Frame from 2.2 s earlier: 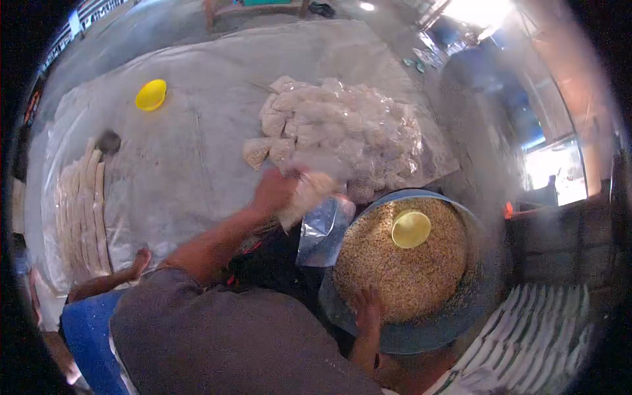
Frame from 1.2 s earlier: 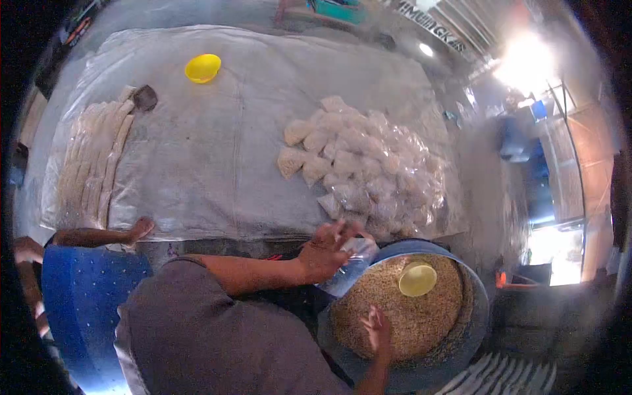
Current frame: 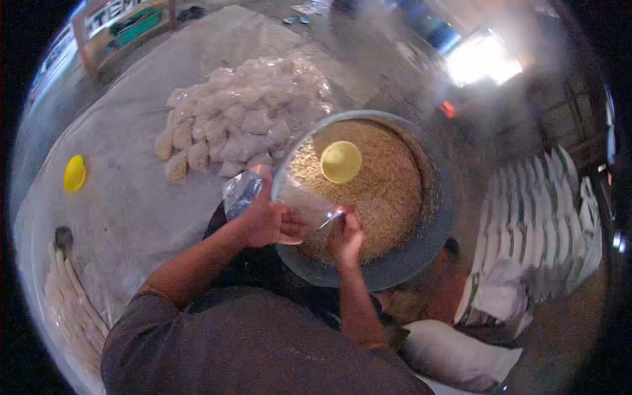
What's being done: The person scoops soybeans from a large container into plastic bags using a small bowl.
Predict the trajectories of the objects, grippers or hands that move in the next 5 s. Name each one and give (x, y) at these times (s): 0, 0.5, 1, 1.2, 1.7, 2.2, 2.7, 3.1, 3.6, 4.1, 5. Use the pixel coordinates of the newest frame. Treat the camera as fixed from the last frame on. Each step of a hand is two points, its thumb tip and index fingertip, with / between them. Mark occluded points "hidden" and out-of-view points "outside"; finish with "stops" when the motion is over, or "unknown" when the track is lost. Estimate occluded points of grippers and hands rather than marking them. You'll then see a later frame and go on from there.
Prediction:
small pale yellow bowl: (341, 162) (341, 162) (341, 162) (341, 162) (341, 162) (336, 149) (358, 194) (320, 207) (343, 255) (353, 244) (348, 262)
clear plastic bag: (304, 208) (315, 261) (316, 245) (320, 248) (308, 224) (296, 227) (288, 221) (289, 234) (302, 238) (310, 233) (335, 233)
left hand: (280, 183)/(304, 212) (322, 246)/(322, 254) (295, 263)/(299, 245) (304, 240)/(304, 231) (289, 219)/(287, 218) (292, 226)/(288, 234) (290, 215)/(288, 223) (293, 216)/(292, 229) (314, 228)/(313, 236) (328, 215)/(325, 217) (341, 236)/(344, 237)
right hand: (325, 221)/(324, 209) (342, 247)/(346, 245) (343, 232)/(343, 227) (342, 232)/(342, 228) (328, 210)/(327, 205) (335, 159)/(351, 159) (355, 203)/(364, 182) (330, 207)/(327, 206) (354, 262)/(356, 259) (367, 256)/(366, 251) (370, 251)/(351, 246)

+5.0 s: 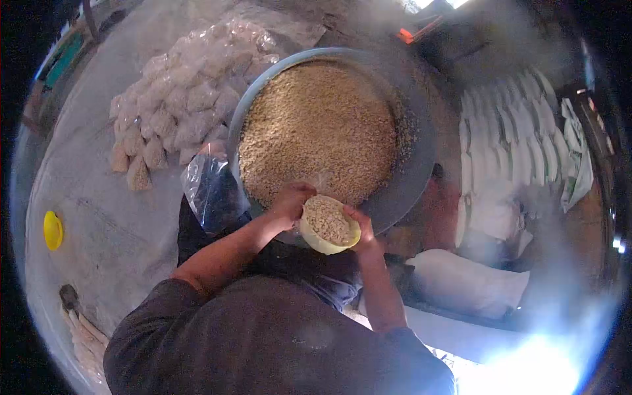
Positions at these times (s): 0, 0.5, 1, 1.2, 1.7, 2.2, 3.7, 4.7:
small pale yellow bowl: (328, 224) (325, 216) (331, 214) (330, 207) (325, 197) (295, 157) stops
clear plastic bag: (308, 193) (289, 180) (300, 179) (305, 179) (300, 178) (309, 188) (322, 154) (215, 176)
left hand: (314, 196)/(318, 195) (313, 192)/(315, 189) (317, 207)/(321, 197) (310, 191)/(312, 186) (303, 192)/(304, 187) (289, 185)/(288, 179) (340, 140)/(348, 144) (172, 168)/(171, 156)
right hand: (349, 205)/(329, 203) (350, 201)/(336, 199) (332, 184)/(332, 186) (331, 176)/(335, 180) (322, 175)/(325, 182) (324, 185)/(324, 179) (376, 185)/(374, 159) (323, 189)/(315, 165)

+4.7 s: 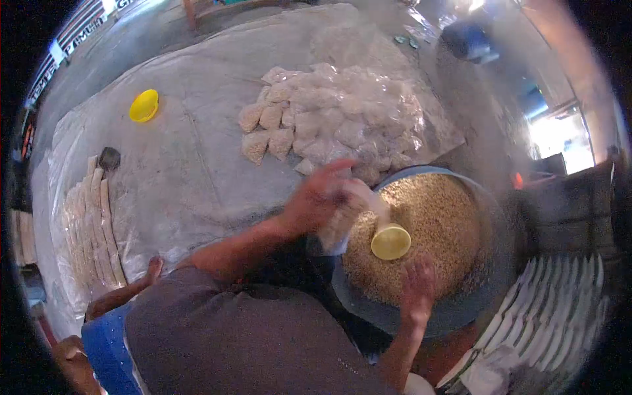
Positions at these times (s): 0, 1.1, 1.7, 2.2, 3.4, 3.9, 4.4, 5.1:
small pale yellow bowl: (391, 242) (391, 242) (391, 242) (391, 242) (408, 220) (393, 293) (408, 302) (445, 308)
clear plastic bag: (343, 214) (229, 121) stops
clear plastic bag: hidden (341, 218) (388, 263) (389, 303) (377, 253) (360, 277) (386, 255) (382, 264)
left hand: (348, 194)/(352, 184) (337, 215)/(336, 193) (369, 261)/(373, 259) (388, 301)/(388, 302) (372, 247)/(363, 249) (365, 258)/(364, 265) (401, 239)/(395, 235) (397, 269)/(400, 266)
right hand: (425, 284)/(426, 264) (343, 239)/(349, 225) (385, 275)/(394, 264) (395, 308)/(398, 303) (410, 226)/(408, 221) (391, 296)/(399, 294) (404, 298)/(406, 292) (432, 303)/(422, 282)

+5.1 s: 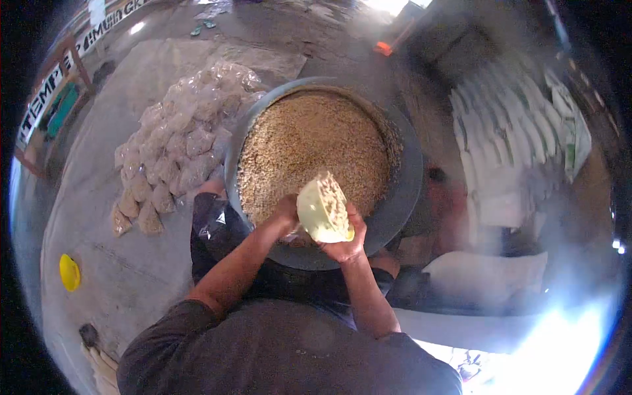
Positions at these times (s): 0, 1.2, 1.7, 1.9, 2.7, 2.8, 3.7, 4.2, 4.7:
small pale yellow bowl: (324, 209) (325, 209) (285, 186) stops
clear plastic bag: (293, 212) (298, 195) (298, 200) (309, 210) (332, 205) (327, 210) (304, 203) (300, 188) (200, 213)
left hand: (308, 205)/(311, 200) (299, 200)/(300, 196) (299, 201)/(299, 199) (294, 201)/(293, 197) (345, 189)/(343, 187) (334, 192)/(333, 192) (310, 202)/(309, 192) (292, 188)/(294, 173) (170, 213)/(175, 205)
right hand: (352, 205)/(325, 198) (314, 183)/(320, 190) (336, 180)/(341, 176) (313, 201)/(317, 193) (366, 207)/(347, 192) (362, 212)/(340, 198) (363, 202)/(336, 184) (359, 196)/(309, 177) (288, 209)/(285, 195)

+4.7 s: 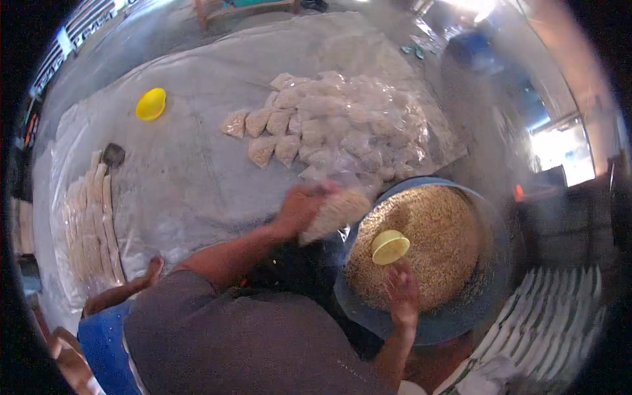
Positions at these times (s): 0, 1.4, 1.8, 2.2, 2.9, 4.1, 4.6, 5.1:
small pale yellow bowl: (390, 247) (390, 247) (390, 247) (390, 247) (377, 263) (396, 266) (464, 277) (434, 266)
clear plastic bag: (336, 211) (238, 145) stops
clear plastic bag: hidden (377, 246) (370, 310) (378, 301) (364, 258) (374, 274) (374, 274) (357, 272)
left hand: (327, 195)/(332, 191) (373, 227)/(376, 245) (390, 287)/(385, 298) (375, 305)/(397, 288) (349, 244)/(346, 235) (372, 271)/(371, 268) (379, 273)/(372, 273) (365, 272)/(363, 270)
right hand: (404, 280)/(404, 263) (384, 265)/(385, 254) (385, 303)/(397, 293) (381, 303)/(387, 298) (381, 266)/(394, 249) (384, 278)/(402, 264) (453, 283)/(473, 280) (438, 274)/(435, 267)

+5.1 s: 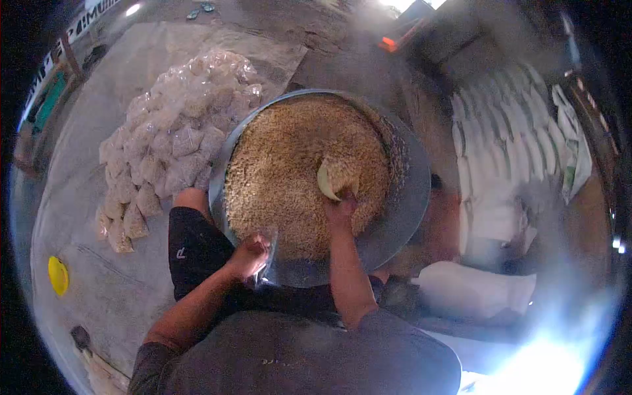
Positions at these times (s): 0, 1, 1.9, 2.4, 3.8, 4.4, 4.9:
small pale yellow bowl: (337, 179) (318, 238) (318, 242) (318, 244) (322, 234) (299, 176) (299, 176)
clear plastic bag: (265, 256) (265, 248) (259, 259) (233, 226) (294, 219) (293, 223) (296, 217)
left hand: (268, 251)/(266, 251) (268, 250)/(269, 247) (262, 260)/(269, 256) (237, 229)/(232, 220) (300, 228)/(297, 216) (287, 222)/(285, 221) (272, 217)/(273, 197)
right hand: (346, 184)/(338, 179) (332, 247)/(327, 238) (312, 246)/(311, 241) (330, 250)/(322, 242) (317, 203)/(326, 206) (317, 205)/(324, 197) (329, 207)/(330, 197)

